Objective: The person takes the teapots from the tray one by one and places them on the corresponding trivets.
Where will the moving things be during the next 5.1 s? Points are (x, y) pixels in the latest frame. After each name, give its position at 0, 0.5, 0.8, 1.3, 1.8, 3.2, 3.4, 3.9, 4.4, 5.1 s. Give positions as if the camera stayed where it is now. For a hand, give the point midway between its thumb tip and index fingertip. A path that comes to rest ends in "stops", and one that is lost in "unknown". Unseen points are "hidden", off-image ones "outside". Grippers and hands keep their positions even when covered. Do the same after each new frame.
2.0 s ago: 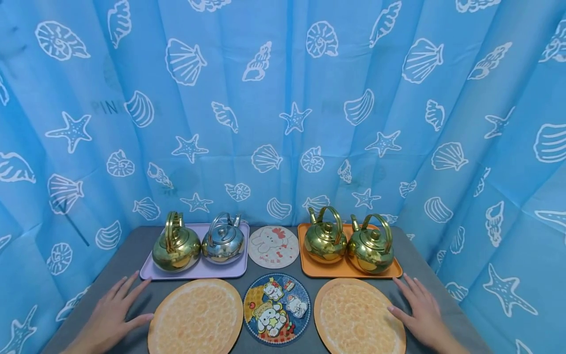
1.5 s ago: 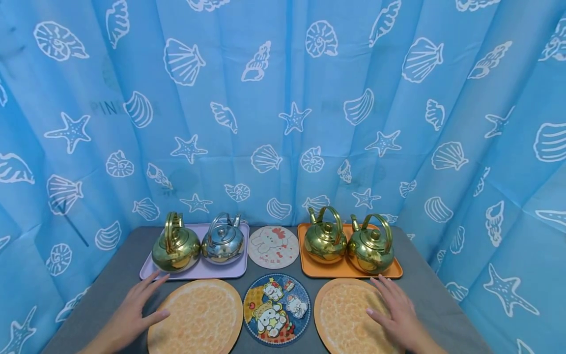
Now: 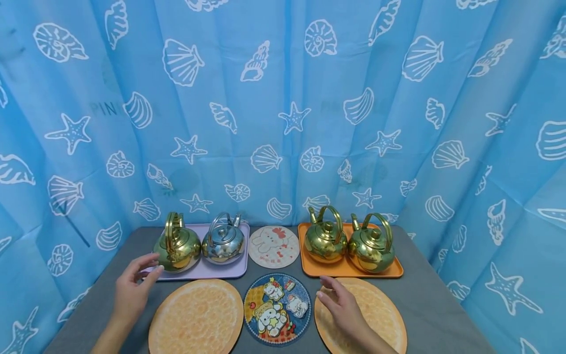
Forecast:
gold teapot: (177, 248) (177, 248) (177, 248) (177, 248) (177, 248) (179, 247) (181, 247) (180, 250) (180, 254) (182, 261)
left hand: (165, 259) (163, 253) (162, 248) (163, 237) (167, 228) (175, 227) (176, 227) (176, 229) (176, 231) (175, 240)
right hand: (324, 283) (300, 281) (290, 278) (276, 274) (263, 265) (249, 267) stops

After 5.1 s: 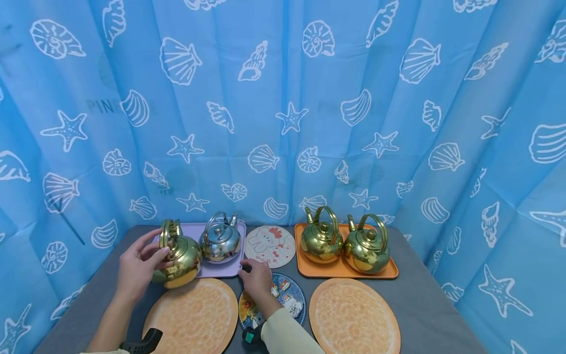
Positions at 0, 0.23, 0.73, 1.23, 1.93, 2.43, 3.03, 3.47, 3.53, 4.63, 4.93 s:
gold teapot: (178, 260) (178, 263) (179, 278) (185, 290) (192, 295) (192, 295) (192, 296) stops
left hand: (170, 239) (170, 243) (169, 254) (178, 266) (189, 271) (196, 273) (190, 278) (175, 276) (173, 275) (144, 269) (146, 267)

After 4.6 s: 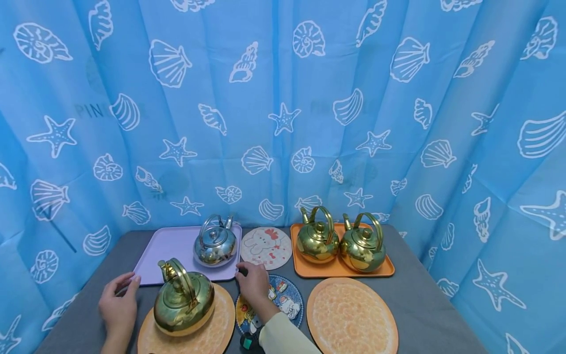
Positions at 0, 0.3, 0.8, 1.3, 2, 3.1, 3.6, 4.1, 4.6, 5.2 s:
right hand: (242, 268) (242, 268) (242, 268) (242, 269) (244, 269) (227, 240) (219, 229) (212, 221) (219, 221) (222, 227)

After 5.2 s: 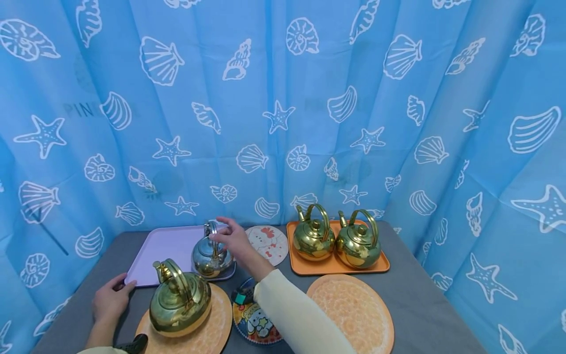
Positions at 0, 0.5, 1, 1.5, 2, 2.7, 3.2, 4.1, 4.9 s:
silver teapot: (211, 255) (211, 255) (211, 256) (212, 255) (215, 253) (235, 247) (243, 244) (256, 241) (257, 240)
right hand: (218, 227) (220, 232) (219, 232) (218, 231) (223, 228) (241, 224) (250, 223) (265, 220) (269, 223)

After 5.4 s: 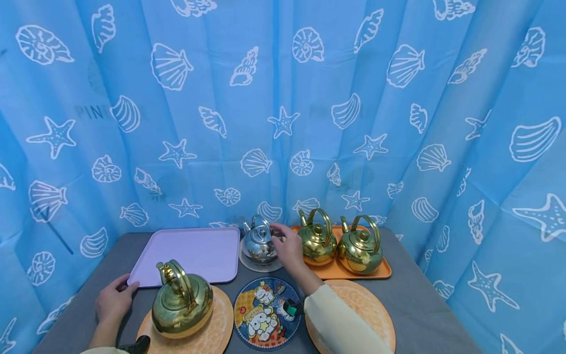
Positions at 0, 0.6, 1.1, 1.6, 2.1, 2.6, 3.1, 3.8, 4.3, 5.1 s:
right hand: (277, 231) (288, 235) (298, 244) (308, 255) (322, 267) (343, 270) (363, 272) (383, 276) (393, 272) (394, 270)

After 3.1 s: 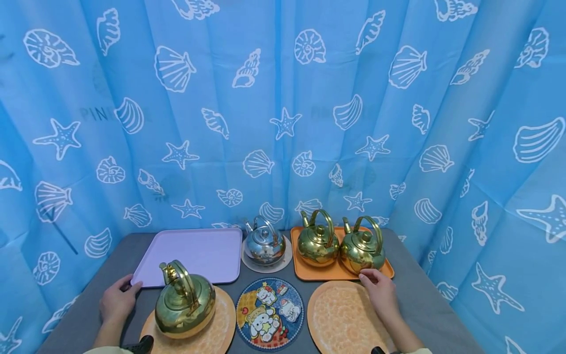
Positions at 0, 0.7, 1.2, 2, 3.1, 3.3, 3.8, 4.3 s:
left hand: (138, 280) (139, 280) (139, 280) (139, 280) (143, 268) (147, 261) (157, 247) (178, 245)
right hand: (366, 273) (385, 277) (395, 274) stops

